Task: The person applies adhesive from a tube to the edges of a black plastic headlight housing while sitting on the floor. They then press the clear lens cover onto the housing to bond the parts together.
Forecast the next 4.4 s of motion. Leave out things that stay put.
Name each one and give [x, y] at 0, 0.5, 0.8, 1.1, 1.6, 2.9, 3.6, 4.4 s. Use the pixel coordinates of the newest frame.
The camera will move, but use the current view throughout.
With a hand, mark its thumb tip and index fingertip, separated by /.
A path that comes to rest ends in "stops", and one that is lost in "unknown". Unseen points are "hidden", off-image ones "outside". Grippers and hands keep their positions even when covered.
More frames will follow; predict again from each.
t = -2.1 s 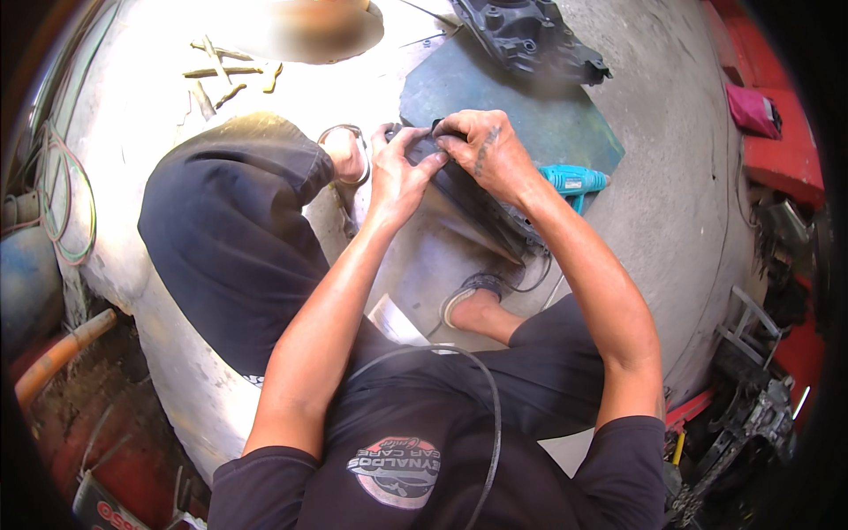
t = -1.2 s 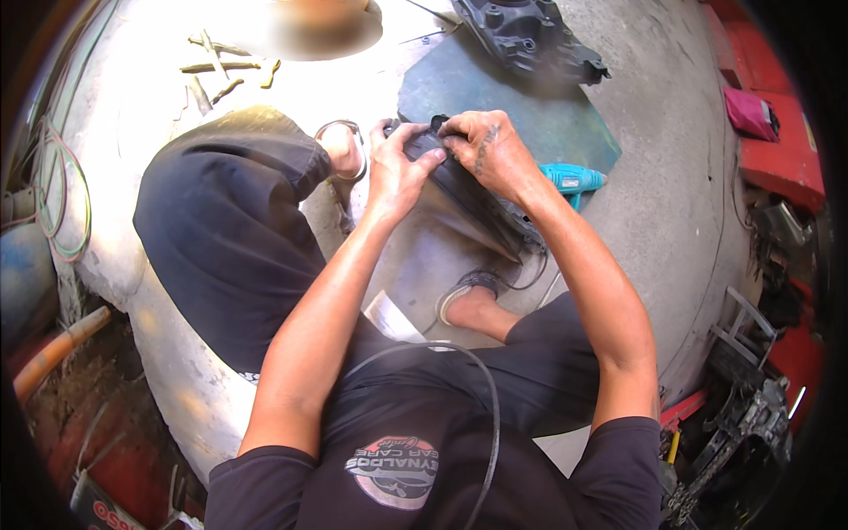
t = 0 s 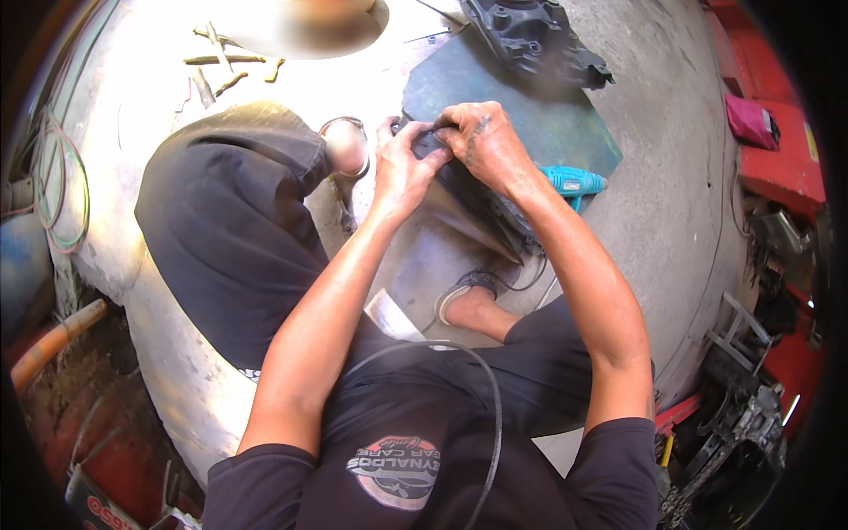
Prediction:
left hand: [446, 154]/[428, 126] [447, 153]/[428, 127] [447, 154]/[430, 127] [448, 154]/[430, 126] [449, 154]/[432, 127] [453, 156]/[434, 123] [453, 157]/[436, 124] [419, 140]/[396, 108]
right hand: [443, 131]/[442, 122] [443, 130]/[442, 121] [450, 133]/[447, 126] [451, 133]/[447, 129] [455, 133]/[449, 131] [467, 143]/[463, 134] [459, 133]/[455, 126] [612, 330]/[611, 327]

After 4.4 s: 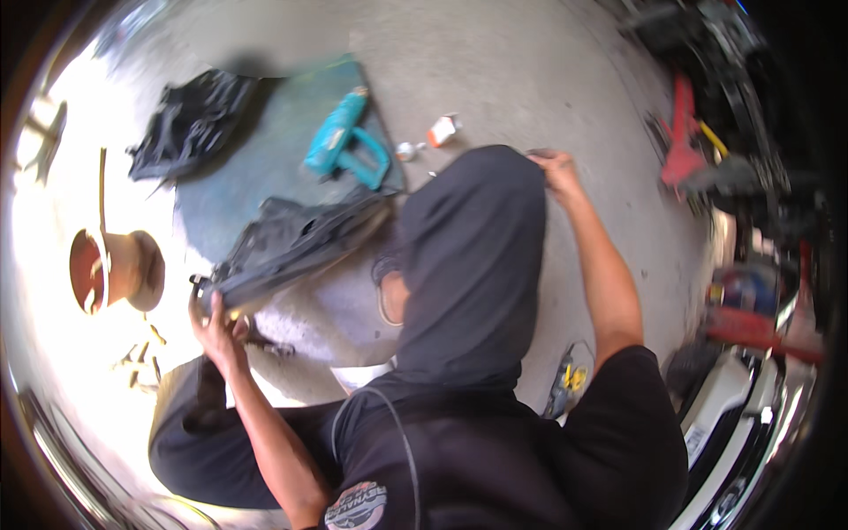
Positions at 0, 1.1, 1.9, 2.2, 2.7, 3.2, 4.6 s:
black plastic headlight housing: [294, 248] [294, 255] [268, 264] [266, 271] stops
small white glue bottle: [405, 151] [409, 151] [216, 250] [213, 275] [211, 279] [207, 282] [205, 285]
left hand: [216, 294]/[195, 290] [211, 302]/[192, 300] [231, 287]/[190, 296] [232, 284]/[195, 299] [232, 281]/[195, 295] stops
right hand: [527, 158]/[526, 156] [404, 162]/[417, 152] [263, 229]/[239, 216] [254, 249]/[228, 242] [247, 242]/[228, 242] [241, 242]/[231, 240] [238, 245]/[223, 245]

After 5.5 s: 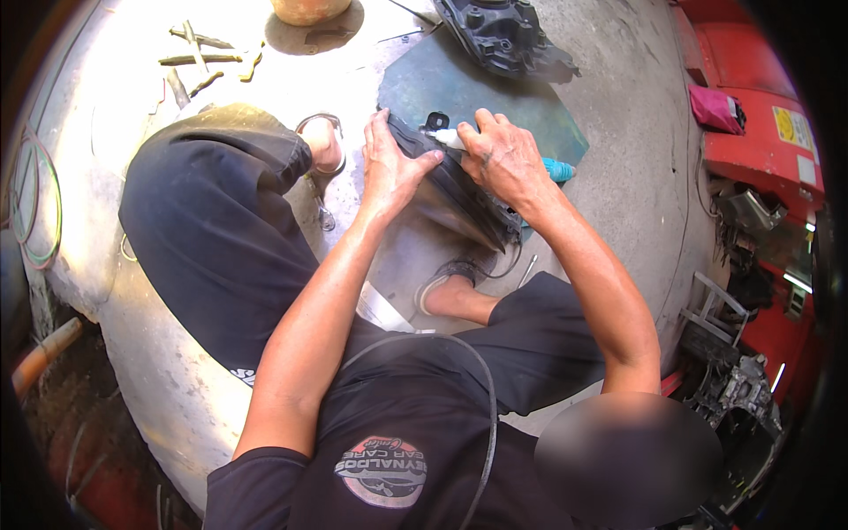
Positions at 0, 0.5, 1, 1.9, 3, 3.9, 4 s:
black plastic headlight housing: [455, 183] [454, 183] [457, 183] [458, 181] [421, 196] [435, 197] [433, 196]
small white glue bottle: [450, 138] [450, 138] [463, 145] [496, 156] [550, 259] [573, 249] [573, 249]
right hand: [476, 149]/[472, 139] [474, 148]/[472, 139] [483, 159]/[479, 142] [493, 170]/[497, 145] [535, 262]/[540, 265] [568, 275]/[561, 273] [574, 266]/[565, 267]

